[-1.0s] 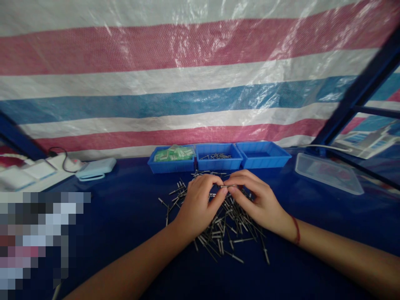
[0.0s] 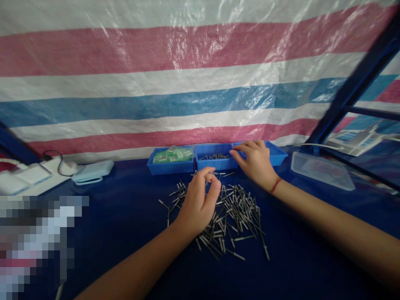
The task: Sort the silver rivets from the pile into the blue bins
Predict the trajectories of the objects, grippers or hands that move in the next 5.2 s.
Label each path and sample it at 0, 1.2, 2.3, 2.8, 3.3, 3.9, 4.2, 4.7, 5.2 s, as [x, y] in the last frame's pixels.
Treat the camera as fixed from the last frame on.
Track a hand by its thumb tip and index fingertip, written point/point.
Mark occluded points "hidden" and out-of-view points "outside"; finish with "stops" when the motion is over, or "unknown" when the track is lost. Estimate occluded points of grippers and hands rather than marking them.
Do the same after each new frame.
silver rivet: hidden hidden [216, 186] [216, 184] [218, 184] [219, 188] [227, 149] hidden hidden
left hand: [215, 181]/[216, 171] [193, 189]/[199, 185] [212, 186]/[214, 186] [216, 187]/[217, 180] [215, 186]/[219, 184] [215, 187]/[218, 191] [188, 163]/[193, 159] [179, 166]/[186, 164] [197, 215]/[184, 180]
right hand: [232, 151]/[232, 151] [207, 203]/[202, 192] [218, 191]/[216, 192] [219, 193]/[217, 197] [219, 192]/[216, 194] [222, 193]/[220, 194] [229, 155]/[228, 157] [225, 182]/[224, 181] [226, 205]/[218, 186]

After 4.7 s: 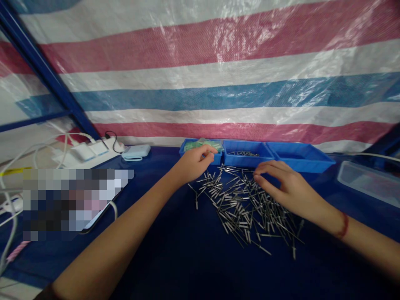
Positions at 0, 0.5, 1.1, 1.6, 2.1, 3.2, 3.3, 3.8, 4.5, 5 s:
pile of silver rivets: [242, 205] [242, 205] [242, 205] [242, 205] [242, 205] [242, 205] [242, 205] [240, 189] [239, 185] [244, 184]
left hand: [210, 156]/[216, 155] [222, 203]/[211, 170] [211, 180]/[213, 173] [227, 212]/[225, 176] [243, 220]/[236, 175] [211, 174]/[221, 165] [210, 173]/[220, 164] [230, 161]/[233, 158] [210, 153]/[227, 160] [233, 169]/[240, 167]
right hand: [256, 178]/[254, 176] [253, 200]/[246, 181] [259, 191]/[250, 186] [262, 211]/[245, 186] [250, 215]/[240, 199] [275, 252]/[243, 189] [265, 242]/[241, 185] [231, 202]/[230, 171] [236, 223]/[227, 217] [244, 202]/[239, 206]

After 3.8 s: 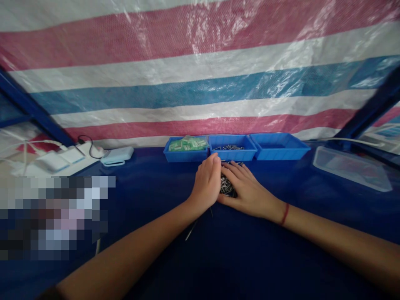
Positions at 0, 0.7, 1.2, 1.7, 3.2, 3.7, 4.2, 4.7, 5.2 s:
pile of silver rivets: [226, 184] [224, 180] [227, 179] [234, 182] stops
silver rivet: hidden hidden hidden [246, 178] [240, 180] [244, 177] [280, 143] hidden hidden
left hand: [214, 157]/[218, 154] [194, 151]/[213, 156] [216, 166]/[224, 162] [241, 185]/[241, 182] [236, 180]/[241, 179] [235, 178]/[238, 181] [233, 179]/[239, 177] [245, 215]/[242, 206] [245, 204]/[242, 205]
right hand: [218, 198]/[217, 167] [223, 219]/[214, 214] [229, 197]/[226, 201] [251, 174]/[247, 180] [239, 185]/[236, 187] [250, 183]/[250, 185] [283, 141]/[282, 140] [258, 167]/[254, 155] [253, 176]/[248, 162]

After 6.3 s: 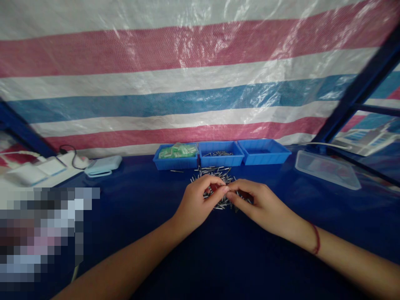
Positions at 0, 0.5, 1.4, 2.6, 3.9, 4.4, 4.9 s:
silver rivet: hidden hidden hidden [227, 195] [227, 186] [227, 185] [230, 170]
right hand: [228, 194]/[225, 200] [231, 189]/[227, 189] [267, 147]/[267, 143] [240, 180]/[237, 182] [231, 191]/[228, 190] [232, 189]/[227, 187] [240, 174]/[236, 178]

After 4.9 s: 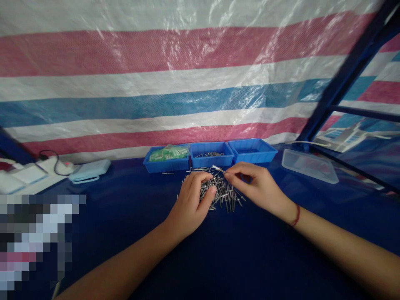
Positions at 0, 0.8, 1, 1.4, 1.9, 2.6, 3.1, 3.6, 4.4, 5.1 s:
silver rivet: hidden hidden [220, 193] [220, 192] [218, 192] [219, 188] [220, 189] [251, 148] hidden hidden
left hand: [213, 188]/[214, 179] [214, 199]/[215, 198] [214, 194]/[215, 195] [218, 193]/[217, 189] [217, 191]/[216, 193] [214, 189]/[216, 189] [214, 189]/[216, 187] [214, 193]/[216, 184] [220, 195]/[217, 194] [215, 187]/[217, 187]
right hand: [229, 174]/[226, 177] [234, 167]/[236, 175] [226, 188]/[226, 193] [221, 195]/[219, 200] [220, 198]/[217, 200] [222, 191]/[218, 193] [225, 190]/[225, 194] [251, 149]/[251, 151] [228, 176]/[225, 180] [222, 185]/[218, 184]

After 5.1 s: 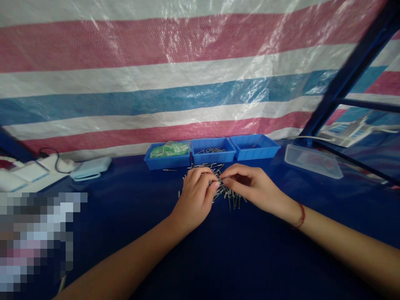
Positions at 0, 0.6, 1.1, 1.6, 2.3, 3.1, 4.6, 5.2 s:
silver rivet: hidden hidden hidden hidden hidden [224, 194] [219, 184] [221, 177]
left hand: [216, 183]/[218, 184] [218, 185]/[221, 184] [217, 184]/[218, 183] [215, 182]/[213, 180] [220, 196]/[218, 190] [219, 193]/[219, 195] [216, 183]/[220, 184] [212, 180]/[215, 179]
right hand: [223, 181]/[219, 181] [223, 181]/[222, 183] [225, 181]/[222, 181] [222, 183]/[218, 186] [246, 154]/[243, 154] [230, 177]/[226, 183] [220, 189]/[216, 194] [223, 180]/[221, 179]

